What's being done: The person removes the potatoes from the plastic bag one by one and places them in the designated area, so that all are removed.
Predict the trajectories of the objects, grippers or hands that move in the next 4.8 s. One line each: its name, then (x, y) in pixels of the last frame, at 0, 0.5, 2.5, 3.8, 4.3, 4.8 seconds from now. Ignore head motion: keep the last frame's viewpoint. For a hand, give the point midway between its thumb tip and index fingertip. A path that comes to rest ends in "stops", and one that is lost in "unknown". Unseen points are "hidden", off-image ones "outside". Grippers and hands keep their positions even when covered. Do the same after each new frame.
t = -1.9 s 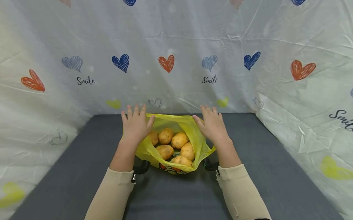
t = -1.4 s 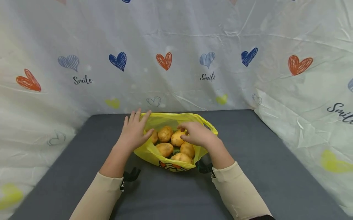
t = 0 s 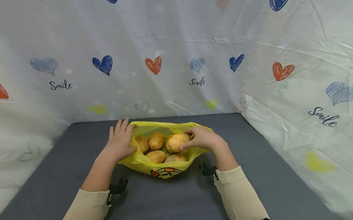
yellow potato: (178, 142) (186, 117) (202, 135) stops
yellow potato with a grey patch: (176, 159) (176, 159) (176, 159) (172, 155) (170, 149) (188, 128)
right hand: (180, 142) (186, 117) (201, 132) (181, 157) (176, 148) (192, 128)

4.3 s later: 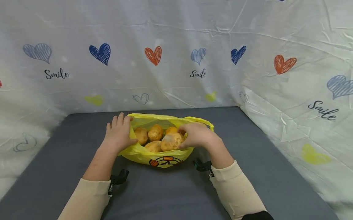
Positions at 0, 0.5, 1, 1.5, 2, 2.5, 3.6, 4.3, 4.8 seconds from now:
yellow potato with a grey patch: (172, 142) (190, 121) (214, 111) (220, 122) (217, 126) stops
right hand: (177, 141) (193, 121) (217, 112) (223, 123) (220, 126) (220, 125) (172, 132) (171, 139) (178, 128)

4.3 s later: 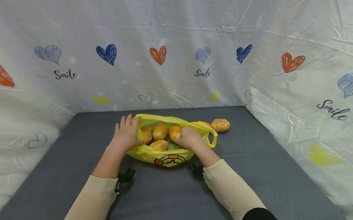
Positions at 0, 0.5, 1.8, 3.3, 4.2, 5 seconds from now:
yellow potato: (176, 133) (178, 127) (216, 140) (209, 144) stops
yellow potato: (159, 145) (159, 145) (159, 145) (159, 145) (160, 146) (199, 115)
right hand: (176, 138) (182, 127) (220, 139) (190, 121) (161, 147) (204, 115)

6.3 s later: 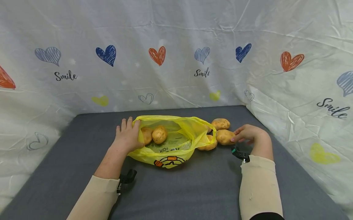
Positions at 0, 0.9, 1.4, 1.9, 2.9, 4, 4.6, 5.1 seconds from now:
yellow potato: (159, 134) (159, 134) (159, 134) (163, 134) (213, 145) (210, 157) stops
right hand: (230, 138) (177, 126) (155, 144) (164, 133) (217, 143) (215, 144) (146, 138) (147, 136)

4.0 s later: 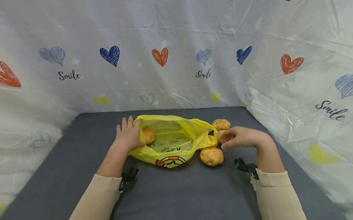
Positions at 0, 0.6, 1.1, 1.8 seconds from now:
yellow potato: (148, 135) (148, 135) (150, 137) (209, 135)
right hand: (216, 144) (148, 137) (149, 135) (208, 135)

